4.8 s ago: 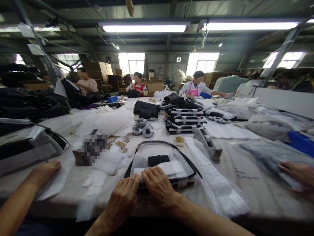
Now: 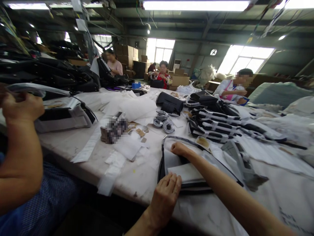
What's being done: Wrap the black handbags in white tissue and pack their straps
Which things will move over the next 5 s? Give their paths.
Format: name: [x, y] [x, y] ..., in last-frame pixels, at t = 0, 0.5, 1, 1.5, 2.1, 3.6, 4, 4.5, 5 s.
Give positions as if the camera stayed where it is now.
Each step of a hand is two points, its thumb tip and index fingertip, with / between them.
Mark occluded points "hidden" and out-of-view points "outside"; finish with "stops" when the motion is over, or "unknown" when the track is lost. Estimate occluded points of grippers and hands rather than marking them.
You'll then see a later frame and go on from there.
black handbag with white wrapping: [189, 170] [189, 170] [194, 170] [197, 169] [198, 172] [197, 169] [195, 170] stops
white tissue strip: [171, 148] [170, 142] [173, 161] [179, 169] [182, 179] [171, 163] [168, 156] [168, 147] [171, 145]
left hand: [176, 187]/[181, 177] [175, 183]/[180, 174] [173, 184]/[179, 175] [174, 184]/[179, 173] [172, 185]/[179, 176] [172, 182]/[180, 176] stops
right hand: [167, 148]/[169, 148] [169, 150]/[170, 145] [176, 160]/[175, 163] [184, 186]/[182, 193] [182, 235]/[177, 221] [171, 162]/[170, 159] [165, 152]/[169, 151] [167, 146]/[168, 149] [171, 147]/[175, 148]

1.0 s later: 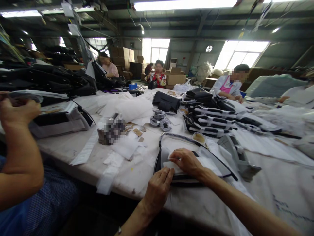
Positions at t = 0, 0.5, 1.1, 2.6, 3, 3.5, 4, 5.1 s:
white tissue strip: [169, 158] [175, 164] [177, 174] [167, 159] [165, 153] [165, 145] [168, 143] [172, 137]
right hand: [172, 157]/[171, 159] [178, 180]/[177, 187] [178, 227]/[173, 214] [167, 159]/[167, 156] [162, 149]/[166, 149] [164, 144]/[165, 147] [168, 145]/[172, 145] [171, 139]/[174, 138]

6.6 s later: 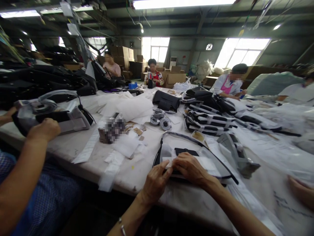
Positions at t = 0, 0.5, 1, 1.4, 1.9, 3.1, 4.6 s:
white tissue strip: [169, 159] [173, 163] [174, 163] [173, 168] [177, 202] [175, 166] [171, 162]
left hand: [167, 173]/[174, 167] [167, 175]/[173, 165] [170, 176]/[175, 172] [169, 176]/[176, 172] [167, 175]/[175, 173] [171, 165]/[172, 170] [179, 176]/[180, 167]
right hand: [175, 164]/[175, 169] [177, 176]/[172, 171] [182, 181]/[174, 175] [179, 210]/[170, 203] [182, 209]/[175, 212] [173, 159]/[175, 162] [248, 153]/[252, 161]

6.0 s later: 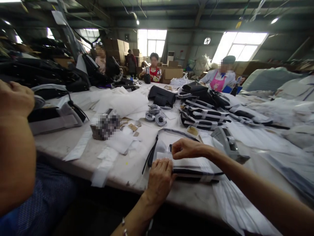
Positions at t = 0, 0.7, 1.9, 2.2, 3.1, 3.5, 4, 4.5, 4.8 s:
black handbag with white wrapping: [184, 160] [185, 159] [174, 168] [172, 168] [176, 171] [178, 171] [178, 172] [184, 172] [178, 174]
white tissue strip: [167, 156] [165, 155] [159, 163] [158, 164] [159, 167] [159, 166] [159, 166] [164, 169] [158, 172]
piece of clear tape: [171, 151] [163, 148] hidden hidden hidden hidden hidden hidden hidden
left hand: [174, 173]/[173, 161] [174, 173]/[172, 162] [170, 180]/[163, 170] [162, 177]/[161, 175] [163, 186]/[159, 174] [166, 182]/[161, 166] [167, 187]/[163, 167] [174, 187]/[167, 167] [165, 198]/[162, 179]
right hand: [176, 157]/[175, 158] [166, 150]/[165, 149] [162, 152]/[160, 154] [160, 151]/[161, 154] stops

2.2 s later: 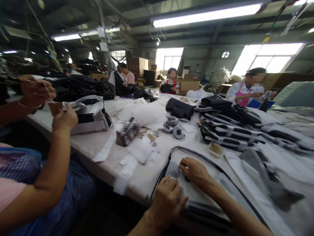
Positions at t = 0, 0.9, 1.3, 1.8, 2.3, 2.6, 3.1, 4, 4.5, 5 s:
black handbag with white wrapping: [196, 189] [200, 193] [202, 192] [202, 193] [208, 195] [202, 195] [195, 188] stops
white tissue strip: [179, 180] [179, 184] [180, 183] [179, 183] [186, 187] [179, 189] stops
brown hang tag with string: hidden hidden hidden hidden hidden hidden [154, 134] [152, 124] [186, 143] [183, 151]
left hand: [186, 196]/[184, 193] [188, 207]/[182, 192] [190, 204]/[182, 183] [191, 210]/[185, 184] [201, 212]/[191, 186] [193, 223]/[186, 199] [155, 142]/[155, 142] [153, 119]/[156, 122] [183, 135]/[189, 140] [183, 147]/[180, 142]
right hand: [180, 166]/[181, 169] [179, 168]/[179, 171] [179, 168]/[179, 170] [180, 168]/[179, 170] [180, 166]/[180, 169] [180, 168]/[180, 170] [179, 167]/[179, 171] [183, 161]/[181, 161] [190, 156]/[185, 153] [195, 156]/[191, 152]

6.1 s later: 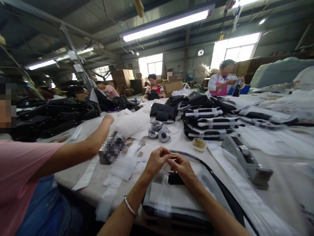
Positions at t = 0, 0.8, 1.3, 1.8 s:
brown hang tag with string: [169, 158] [171, 155] [174, 162] [172, 160]
left hand: [172, 154]/[170, 155] [164, 158]/[162, 160] [176, 160]/[178, 156] [171, 161]/[172, 156]
right hand: [169, 158]/[169, 157] [180, 153]/[180, 156] [176, 155]/[177, 157] [177, 155]/[176, 157]

